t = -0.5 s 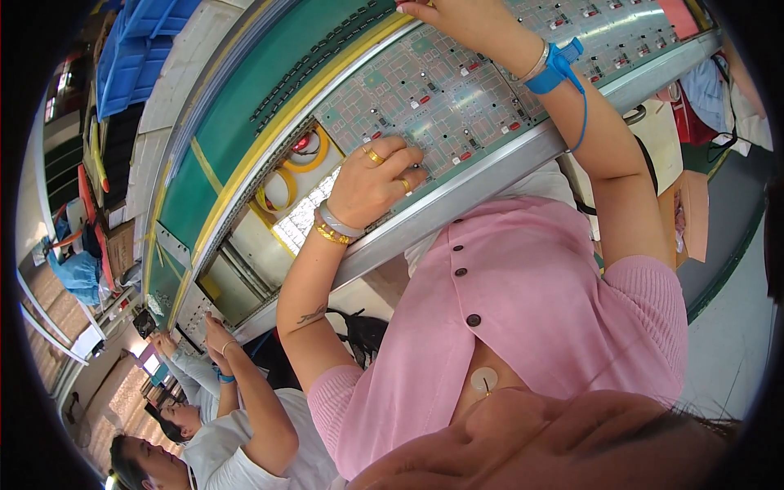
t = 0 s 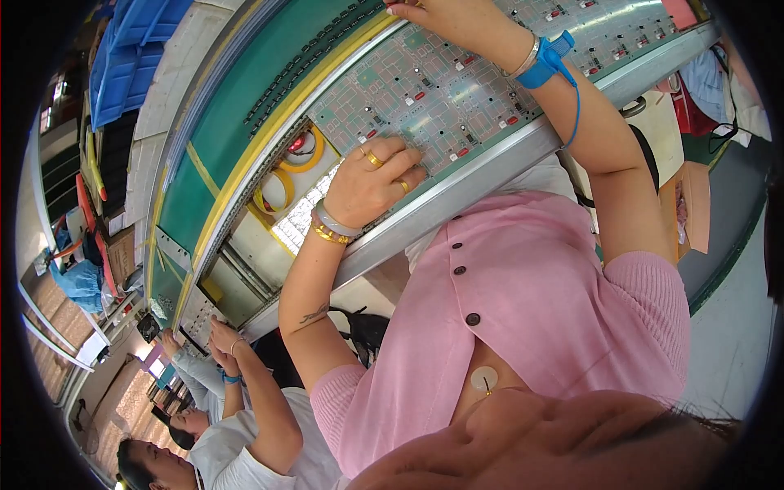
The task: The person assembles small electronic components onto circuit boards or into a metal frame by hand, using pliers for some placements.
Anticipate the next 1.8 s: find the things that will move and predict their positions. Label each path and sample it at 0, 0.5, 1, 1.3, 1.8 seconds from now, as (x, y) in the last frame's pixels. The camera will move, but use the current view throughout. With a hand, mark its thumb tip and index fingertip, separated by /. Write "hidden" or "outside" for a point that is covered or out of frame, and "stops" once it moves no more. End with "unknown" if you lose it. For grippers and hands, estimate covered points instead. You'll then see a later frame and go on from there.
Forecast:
left hand: (410, 180)/(418, 174) (372, 173)/(386, 155) (274, 163)/(270, 154) (269, 155)/(264, 147) (366, 195)/(303, 200)
right hand: (397, 9)/outside (414, 143)/(415, 135) (426, 176)/(422, 171) (423, 169)/(421, 166) (419, 210)/(377, 198)

